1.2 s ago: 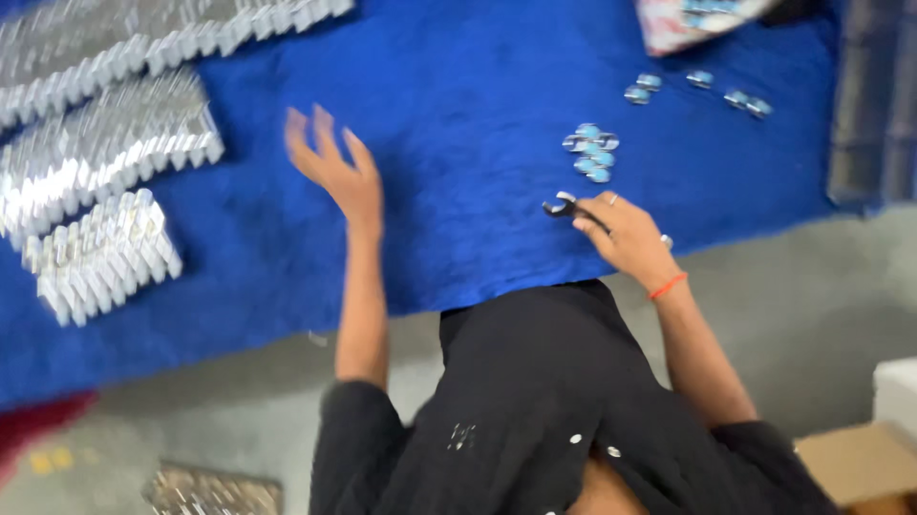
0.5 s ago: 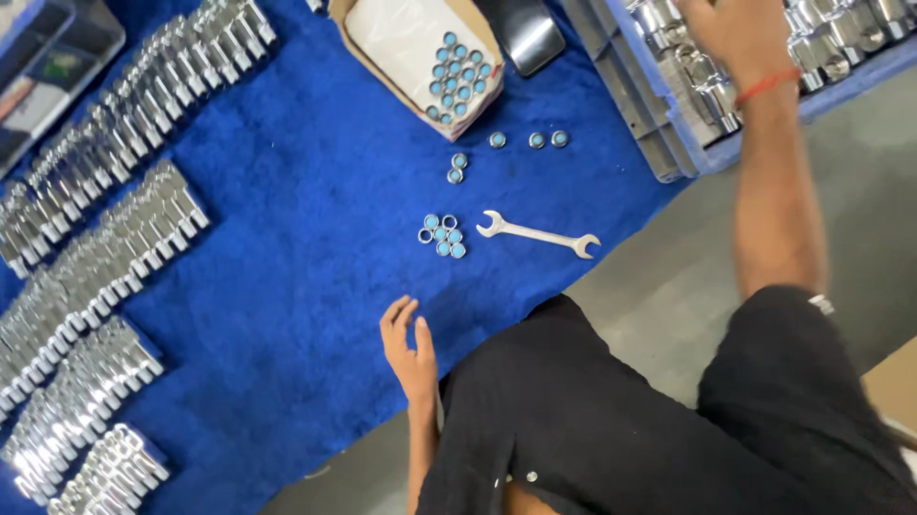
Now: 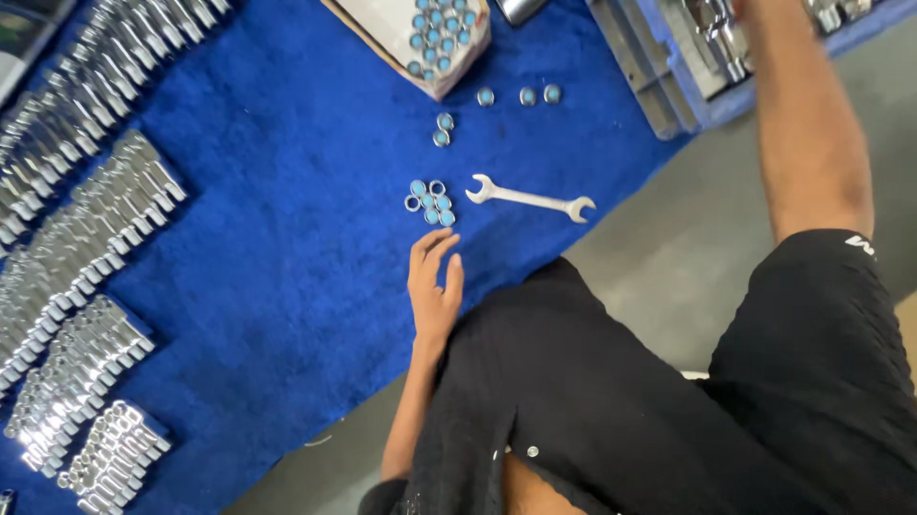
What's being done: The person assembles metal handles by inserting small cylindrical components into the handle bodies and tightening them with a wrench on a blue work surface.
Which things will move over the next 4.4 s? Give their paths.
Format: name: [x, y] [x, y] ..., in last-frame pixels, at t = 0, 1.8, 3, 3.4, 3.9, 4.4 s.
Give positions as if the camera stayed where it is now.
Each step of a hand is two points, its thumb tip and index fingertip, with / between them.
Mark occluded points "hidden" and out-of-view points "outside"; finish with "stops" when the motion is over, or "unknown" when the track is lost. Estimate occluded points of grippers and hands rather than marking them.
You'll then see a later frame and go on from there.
chrome handle body: hidden [606, 176] [589, 144] stops
chrome handle body: hidden hidden [563, 156] [549, 166] [519, 159] [519, 159]
chrome handle body: hidden hidden hidden [757, 2] [650, 70] [554, 156]
chrome handle body: hidden hidden hidden [741, 51] [618, 120] [531, 154]
left hand: [454, 256]/[454, 237] [596, 54]/[591, 51] [556, 140]/[535, 116] [543, 137]/[509, 112] [519, 186]/[497, 159] [464, 251]/[494, 241]
right hand: [669, 19]/[688, 8] [594, 189]/[599, 162] [678, 55]/[716, 41] [742, 29]/outside [617, 131]/[643, 65] [544, 197]/[535, 163]

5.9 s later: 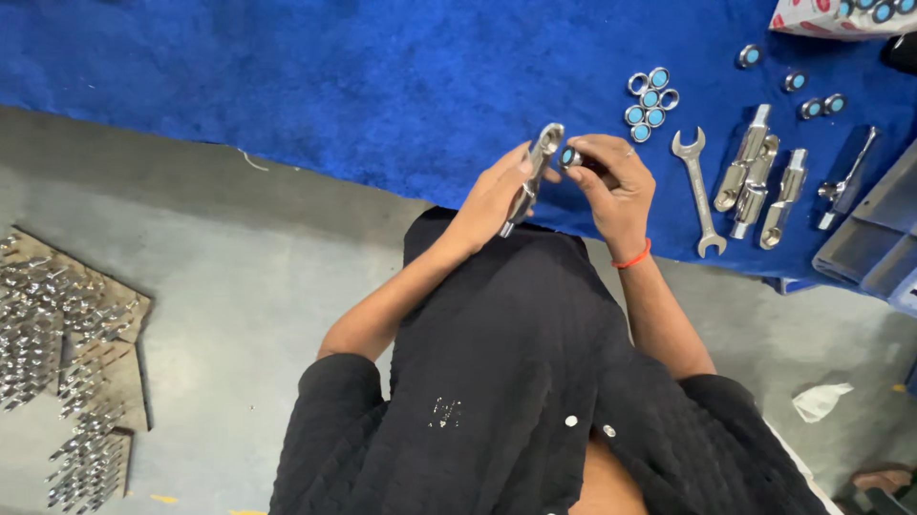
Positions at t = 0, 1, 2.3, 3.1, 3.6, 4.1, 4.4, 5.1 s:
chrome handle body: [530, 180] [555, 196] [556, 178] [557, 188] [558, 190] [577, 171] [571, 163] [610, 141]
small chrome cylindrical insert with blue centre: [569, 156] [592, 152] [585, 133] [598, 146] [595, 146] hidden hidden hidden
left hand: [530, 163]/[549, 151] [557, 191]/[563, 143] [555, 170]/[565, 134] [559, 180]/[574, 146] [560, 181]/[572, 143] [573, 189]/[575, 136] [572, 180]/[579, 129] [576, 161]/[625, 126]
right hand: [567, 169]/[577, 146] [579, 169]/[594, 150] [603, 142]/[607, 121] [600, 150]/[600, 130] [587, 157]/[596, 134] [606, 122]/[580, 150] [602, 97]/[596, 136] [611, 121]/[600, 144]

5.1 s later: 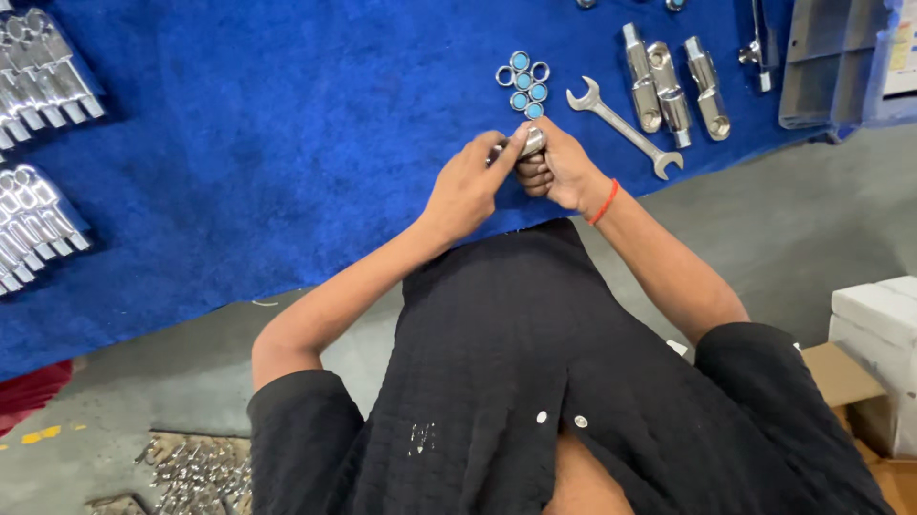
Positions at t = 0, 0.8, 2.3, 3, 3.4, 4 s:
double open-ended steel wrench: [625, 127] [580, 182] [575, 156] [521, 184] [534, 191] [560, 140]
chrome handle body: [516, 147] [433, 188] [413, 220] [398, 210] [382, 203] [430, 210]
small chrome cylindrical insert with blue centre: hidden [499, 172] [493, 195] [472, 181] [456, 167] hidden
left hand: [498, 175]/[519, 131] [482, 189]/[494, 165] [491, 219]/[467, 197] [466, 193]/[456, 184] [467, 187]/[455, 175] [496, 214]/[479, 201]
right hand: [519, 129]/[519, 151] [564, 186]/[559, 176] [524, 195]/[533, 180] [488, 182]/[492, 188] [495, 181]/[500, 185] [521, 190]/[532, 177]

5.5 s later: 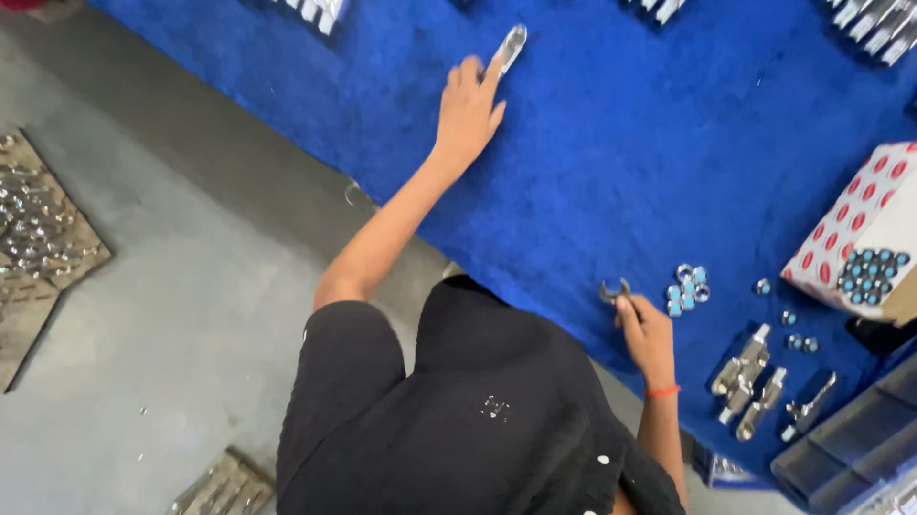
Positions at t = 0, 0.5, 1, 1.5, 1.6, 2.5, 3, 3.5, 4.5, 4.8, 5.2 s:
double open-ended steel wrench: [638, 318] [648, 337] [638, 289] [630, 280] stops
chrome handle body: [739, 360] [739, 360] [739, 360] outside outside [754, 297] [720, 282] [744, 303] [686, 366] [648, 367] [669, 347]
chrome handle body: [503, 60] [506, 9] outside stops
small chrome cylindrical insert with blue centre: [762, 288] [762, 288] [762, 288] [762, 288] [762, 288] [705, 281] [635, 290] [653, 280] hidden hidden hidden
left hand: [500, 109]/[492, 66] [505, 34]/[490, 9] [545, 149]/[546, 123] [621, 285]/[628, 278] [645, 282]/[647, 278] [638, 298]/[629, 284] [615, 276]/[620, 276] [617, 295]/[631, 272] [618, 291]/[646, 262] [639, 289]/[646, 260] [621, 282]/[662, 259]
right hand: [622, 302]/[618, 310] [628, 320]/[628, 321] [626, 281]/[636, 271] [737, 303]/[769, 298] [726, 299]/[749, 288] [692, 290]/[712, 275] [627, 300]/[637, 281] [639, 290]/[651, 281] [655, 234]/[641, 253] [671, 253]/[657, 262] [652, 247]/[642, 273]

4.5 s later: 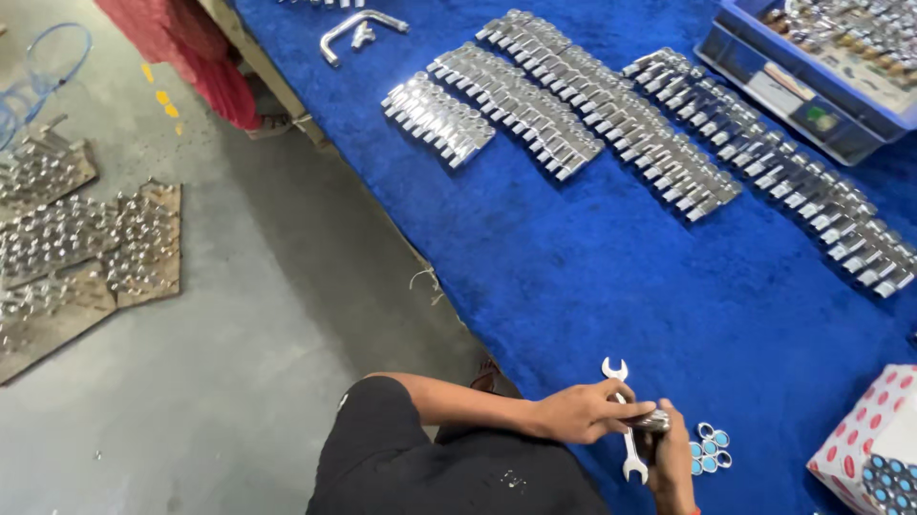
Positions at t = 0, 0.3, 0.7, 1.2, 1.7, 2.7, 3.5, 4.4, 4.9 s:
double open-ended steel wrench: [626, 422] [626, 422] [626, 422] [626, 422] [626, 422] [663, 452] [721, 487] [684, 493] [662, 474]
chrome handle body: [642, 421] [631, 442] [655, 427] [638, 447] [622, 444] [605, 419] [620, 440] [622, 439] [652, 412]
small chrome cylindrical insert with blue centre: hidden hidden hidden hidden hidden [632, 412] [641, 444] [647, 447] [677, 409]
left hand: [621, 433]/[652, 410] [643, 441]/[656, 421] [626, 429]/[668, 415] [646, 441]/[659, 426] [629, 442]/[646, 417] [603, 414]/[621, 416] [622, 441]/[611, 433] [624, 458]/[617, 436] [666, 439]/[650, 415]
right hand: [671, 405]/[654, 419] [679, 418]/[667, 429] [666, 417]/[652, 437] [678, 416]/[676, 429] [661, 418]/[661, 431] [651, 451]/[655, 436] [658, 472]/[688, 487] [648, 467]/[657, 485] [677, 459]/[651, 462]

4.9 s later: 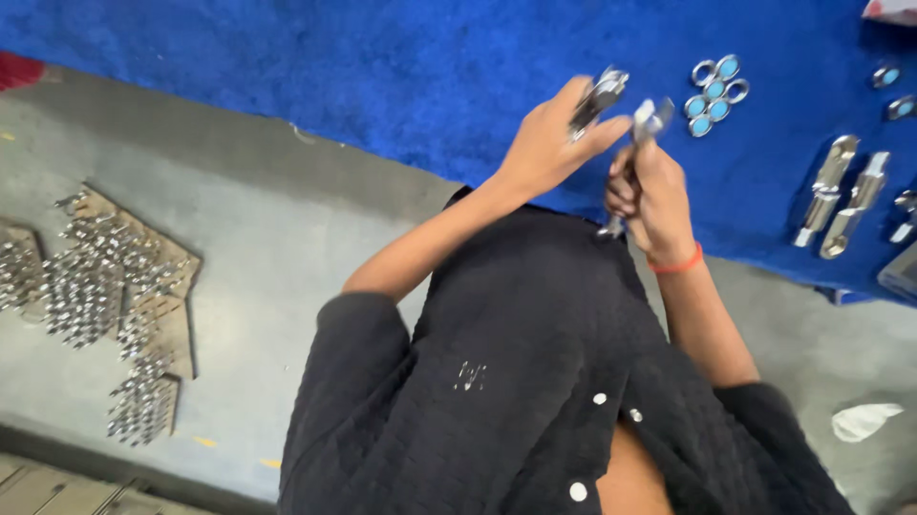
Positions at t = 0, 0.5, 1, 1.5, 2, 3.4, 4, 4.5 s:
double open-ended steel wrench: [635, 169] [695, 159] [687, 140] [673, 146] [650, 161] [584, 132] [562, 82] [542, 85]
chrome handle body: [825, 190] [825, 190] [825, 190] [825, 190] [825, 190] [825, 190] [825, 190] [786, 140]
chrome handle body: [592, 106] [569, 158] [587, 174] [592, 183] [615, 141] outside outside outside
small chrome cylindrical insert with blue centre: [615, 86] [591, 172] [592, 158] [592, 144] [592, 132] hidden hidden hidden
left hand: [622, 129]/[594, 108] [584, 194]/[564, 164] [578, 189]/[559, 166] [577, 190]/[550, 161] [580, 145]/[566, 133] outside outside [665, 174]/[674, 140]
right hand: [646, 138]/[619, 161] [614, 183]/[635, 174] [612, 181]/[624, 170] [609, 180]/[621, 172] [613, 147]/[619, 154] [555, 122]/[567, 98] [622, 109]/[637, 74] [740, 155]/[782, 126]

